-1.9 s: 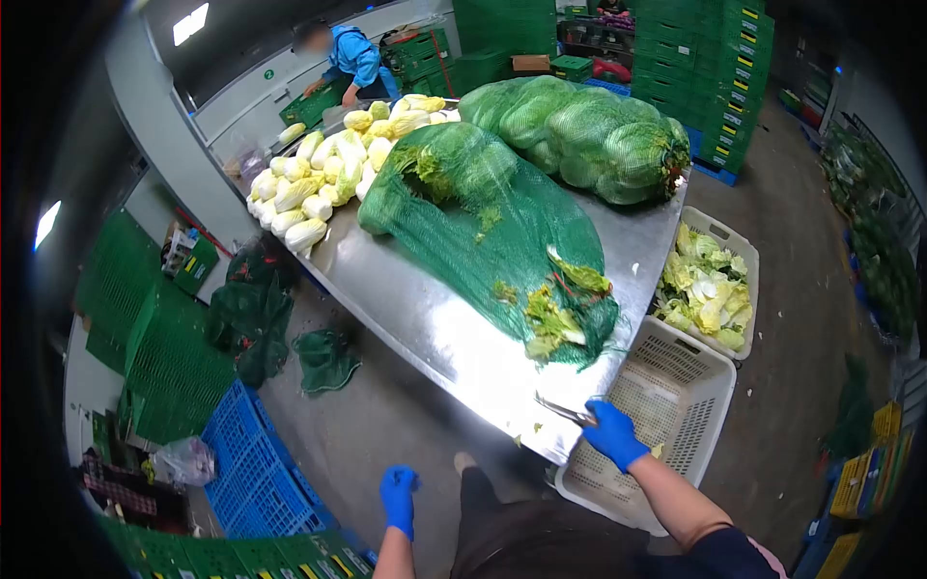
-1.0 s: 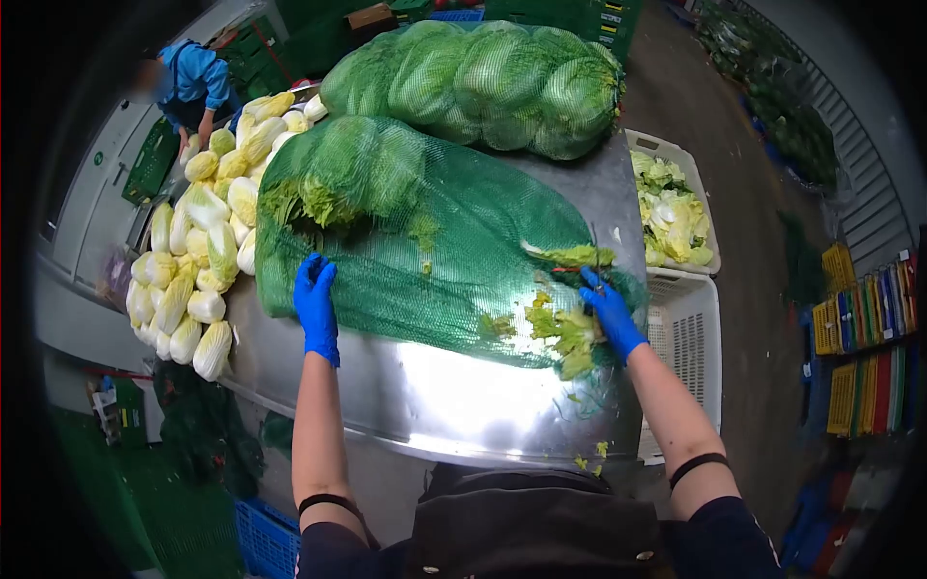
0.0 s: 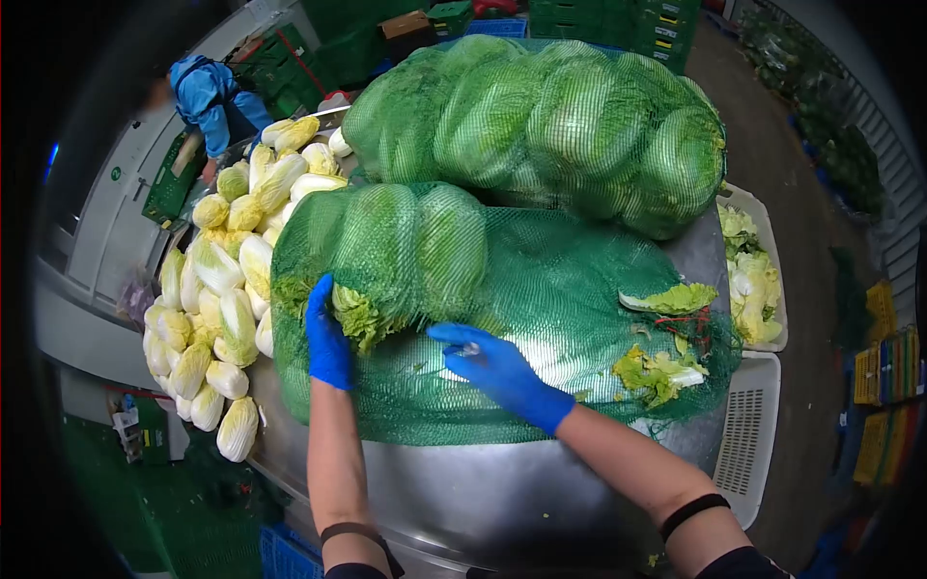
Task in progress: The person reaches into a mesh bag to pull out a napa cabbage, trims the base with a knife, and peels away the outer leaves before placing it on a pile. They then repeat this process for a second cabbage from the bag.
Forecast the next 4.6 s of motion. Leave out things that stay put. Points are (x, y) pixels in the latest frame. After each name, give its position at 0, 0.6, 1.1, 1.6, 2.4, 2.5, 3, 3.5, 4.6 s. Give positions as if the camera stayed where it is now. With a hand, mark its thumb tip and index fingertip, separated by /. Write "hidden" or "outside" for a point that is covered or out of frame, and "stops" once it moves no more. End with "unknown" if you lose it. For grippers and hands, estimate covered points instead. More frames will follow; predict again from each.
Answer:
curved knife with wooden handle: (461, 349) (481, 392) (654, 561) (704, 558) (672, 541) (672, 540) (674, 498) (719, 543) (718, 502)
napa cabbage: (374, 272) (421, 359) (622, 519) (631, 525) (639, 524) (639, 523) (625, 499) (665, 511) (657, 509)
left hand: (325, 282)/(336, 268) (401, 398)/(400, 365) (590, 550)/(603, 499) (623, 558)/(641, 504) (624, 556)/(640, 506) (623, 554)/(640, 504) (628, 533)/(632, 476) (667, 541)/(671, 482) (685, 533)/(677, 484)
right hand: (452, 359)/(439, 337) (456, 422)/(466, 349) (640, 568)/(627, 559) (698, 561)/(708, 551) (664, 551)/(669, 548) (665, 552)/(669, 549) (660, 522)/(675, 498) (712, 547)/(732, 512) (695, 534)/(712, 503)

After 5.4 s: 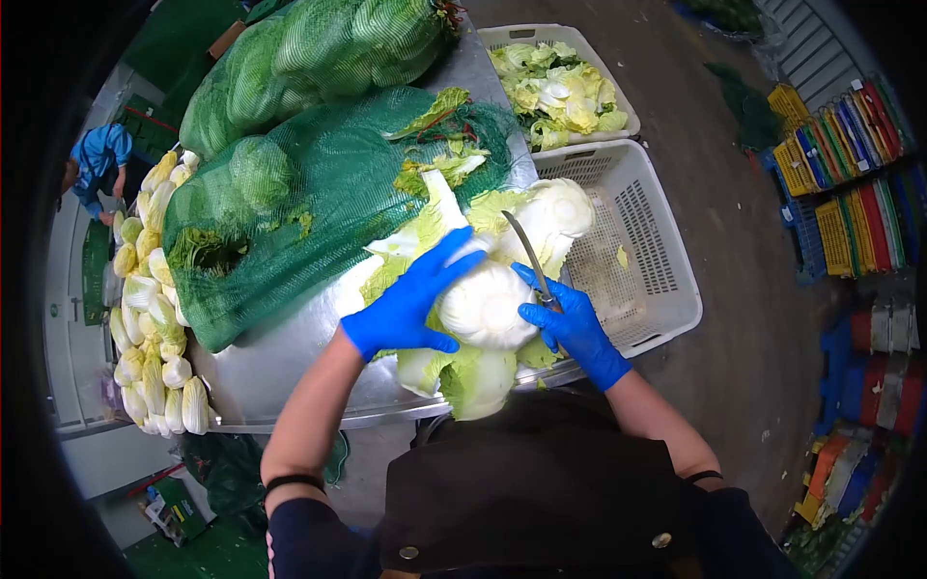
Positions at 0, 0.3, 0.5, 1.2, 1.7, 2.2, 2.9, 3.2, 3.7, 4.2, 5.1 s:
curved knife with wooden handle: (535, 269) (571, 265) (568, 259) (576, 259) (555, 275) (554, 270) (531, 253) (496, 310) (456, 267) (462, 320) (463, 274)
napa cabbage: (485, 304) (515, 278) (529, 282) (507, 256) (508, 255) (509, 249) (497, 261) (446, 295) (426, 314) (423, 332) (436, 318)
left hand: (461, 350)/(477, 251) (501, 313)/(490, 207) (527, 347)/(546, 248) (513, 304)/(489, 229) (511, 296)/(485, 222) (510, 290)/(485, 218) (500, 300)/(473, 229) (438, 288)/(417, 244) (413, 323)/(398, 277) (410, 263)/(401, 237) (454, 352)/(416, 269)
right hand: (520, 317)/(517, 280) (560, 281)/(548, 274) (558, 281)/(545, 276) (567, 263)/(575, 252) (551, 282)/(559, 283) (552, 274)/(560, 276) (536, 283)/(535, 258) (504, 316)/(488, 261) (440, 316)/(464, 275) (427, 347)/(448, 297) (453, 316)/(460, 285)

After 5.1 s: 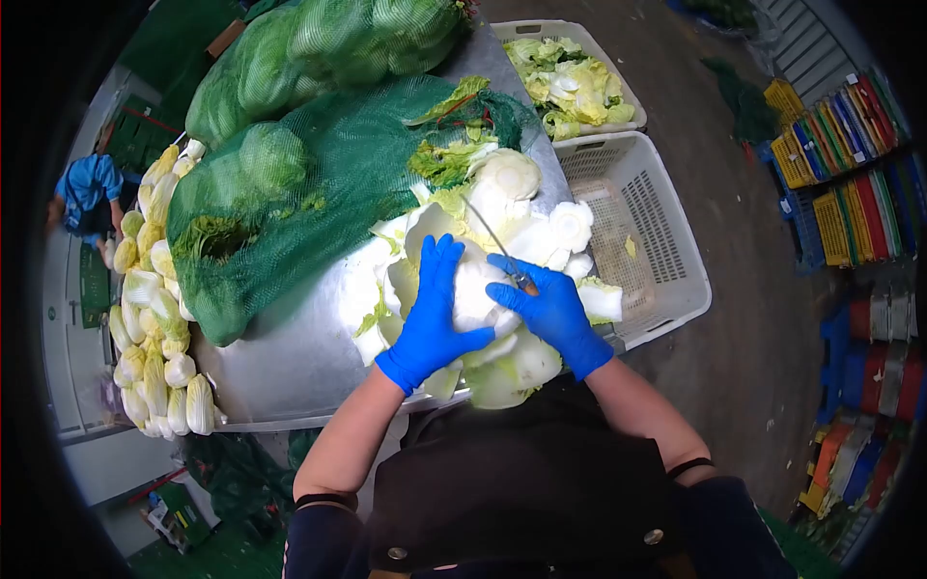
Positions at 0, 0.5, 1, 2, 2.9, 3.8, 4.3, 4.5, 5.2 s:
curved knife with wooden handle: (501, 249) (563, 266) (530, 249) (609, 199) (514, 254) (512, 215) (449, 257) (431, 260) (495, 237)
napa cabbage: (475, 294) (476, 278) (473, 267) (365, 238) (452, 292) (454, 301) (401, 307) (391, 311) (392, 304)
left hand: (493, 328)/(454, 243) (491, 311)/(453, 233) (495, 298)/(447, 229) (287, 275)/(300, 232) (424, 307)/(420, 253) (423, 287)/(408, 257) (439, 347)/(362, 274) (427, 353)/(358, 277) (340, 308)/(375, 264)
right hand: (494, 290)/(497, 260) (543, 297)/(533, 300) (513, 287)/(520, 276) (609, 236)/(614, 208) (485, 295)/(488, 232) (488, 285)/(478, 250) (431, 345)/(445, 274) (418, 344)/(436, 289) (482, 304)/(500, 241)

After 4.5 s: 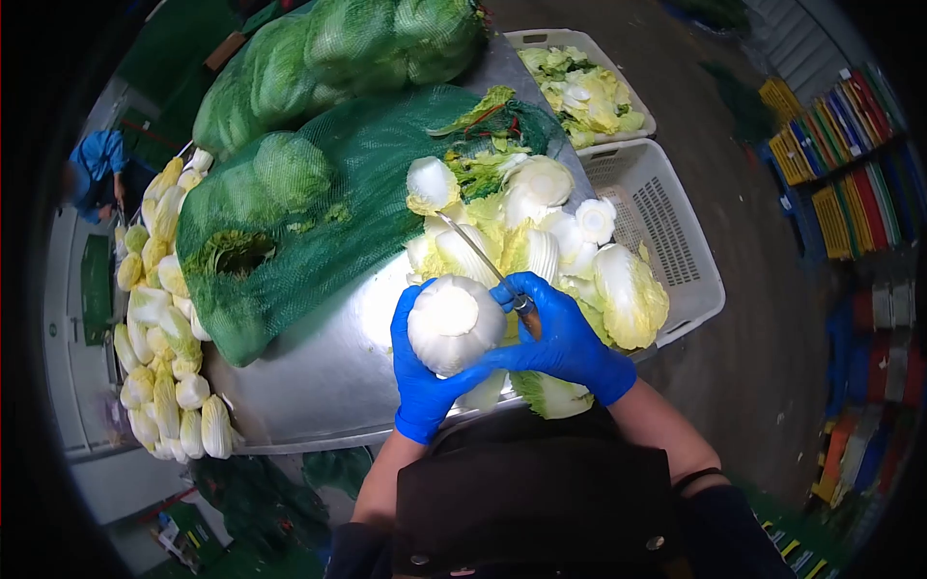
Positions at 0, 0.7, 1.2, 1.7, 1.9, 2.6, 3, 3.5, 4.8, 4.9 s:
curved knife with wooden handle: (495, 272) (555, 248) (544, 252) (478, 301) (463, 328) hidden hidden (561, 243) (570, 247) (571, 247)
napa cabbage: (455, 326) (449, 318) (489, 321) (479, 356) (443, 374) (297, 414) (198, 375) (126, 319) hidden hidden
napa cabbage: (293, 171) (293, 171) (293, 171) (293, 171) (293, 171) (293, 171) (293, 171) (293, 171) (318, 180) (325, 165)
opened green mesh bag: (333, 203) (333, 203) (333, 203) (333, 203) (333, 203) (333, 203) (333, 203) (333, 203) (360, 189) (338, 209)
bunch of loose cabbage leaves: (533, 268) (533, 268) (533, 268) (533, 268) (533, 268) (563, 217) (583, 140) (629, 224) stops
left hand: (493, 366)/(414, 291) (400, 325)/(424, 278) (492, 353)/(441, 291) (501, 400)/(433, 312) (441, 414)/(411, 329) (260, 425)/(283, 382) (176, 398)/(179, 368) (124, 361)/(122, 354) (292, 136)/(281, 127) (306, 149)/(297, 130)
right hand: (488, 357)/(499, 301) (549, 314)/(557, 252) (544, 333)/(536, 262) (501, 371)/(491, 298) (457, 375)/(456, 312) (553, 260)/(549, 257) (618, 198)/(618, 203) (551, 263)/(549, 258) (550, 264)/(542, 275) (550, 266)/(543, 277)

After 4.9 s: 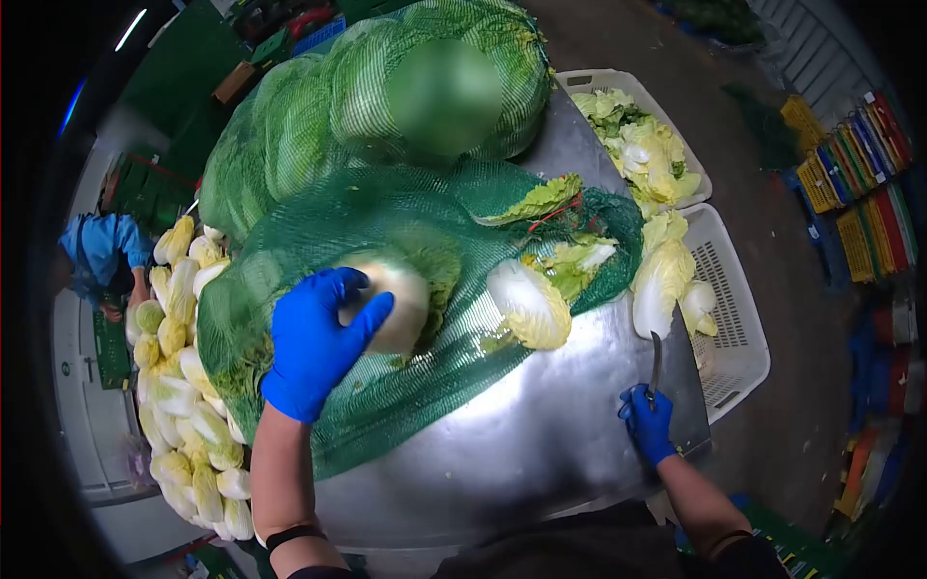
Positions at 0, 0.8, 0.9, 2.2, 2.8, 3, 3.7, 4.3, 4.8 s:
curved knife with wooden handle: (655, 368) (651, 380) (653, 430) (603, 415) (637, 401) (653, 374) (600, 404) (634, 419) (609, 422)
napa cabbage: (388, 301) (546, 453) (556, 453) (554, 434) (556, 447) (556, 444) (555, 429) (544, 418) (555, 440)
bunch of loose cabbage leaves: hidden hidden hidden hidden (601, 389) (604, 386) (559, 488) stops
left hand: (368, 302)/(348, 270) (523, 481)/(490, 451) (556, 485)/(523, 452) (556, 481)/(526, 429) (566, 471)/(515, 429) (562, 468)/(527, 427) (567, 474)/(515, 437) (551, 442)/(537, 405) (585, 489)/(543, 432)
right hand: (634, 388)/(626, 398) (641, 406)/(641, 396) (644, 438)/(648, 423) (610, 446)/(607, 415) (632, 432)/(628, 399) (633, 417)/(637, 391) (579, 460)/(585, 415) (616, 462)/(621, 430) (589, 478)/(592, 434)

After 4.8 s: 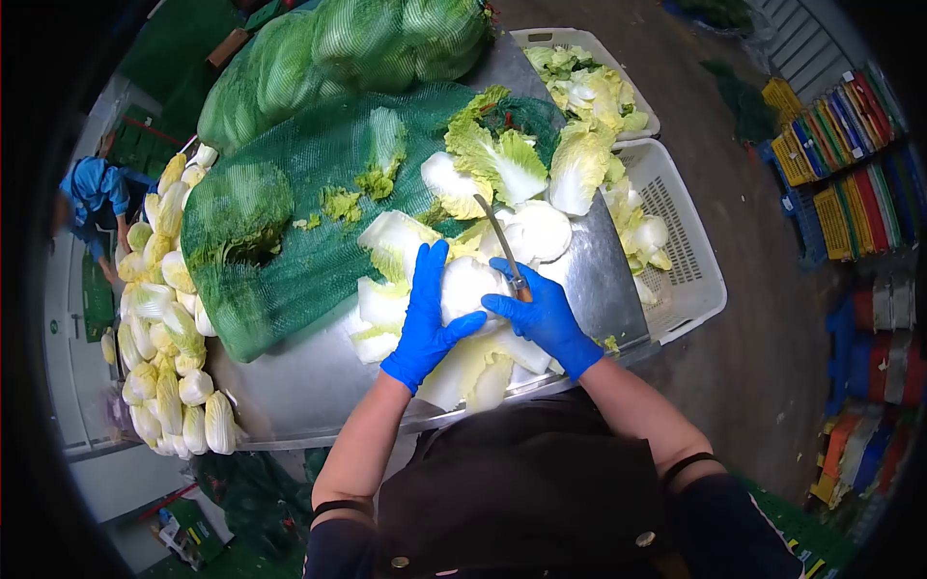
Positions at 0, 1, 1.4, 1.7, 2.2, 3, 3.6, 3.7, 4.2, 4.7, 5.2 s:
curved knife with wooden handle: (505, 249) (540, 291) (505, 247) (516, 232) (555, 236) (637, 167) (524, 281) (526, 278) (578, 234) (608, 208) (542, 300)
napa cabbage: (469, 294) (480, 314) (478, 302) (487, 287) (478, 275) (410, 269) (418, 287) (398, 309) (290, 356) (170, 337) (106, 286)
bunch of loose cabbage leaves: (456, 326) (456, 326) (456, 326) (456, 326) (456, 326) (456, 326) (456, 326) (456, 326) (481, 260) (576, 149) (561, 149)
left hand: (484, 318)/(441, 250) (495, 344)/(452, 264) (478, 344)/(455, 262) (492, 355)/(449, 263) (491, 313)/(452, 245) (368, 285)/(343, 241) (366, 323)/(393, 270) (358, 322)/(388, 283) (341, 394)/(292, 323) (160, 357)/(166, 333) (151, 248)/(151, 230)
right hand: (487, 304)/(494, 269) (512, 311)/(517, 267) (497, 303)/(495, 262) (495, 277)/(499, 254) (545, 285)/(538, 266) (588, 219)/(600, 188) (496, 337)/(492, 271) (509, 311)/(494, 292) (502, 314)/(502, 318) (610, 198)/(608, 204) (538, 260)/(537, 269)

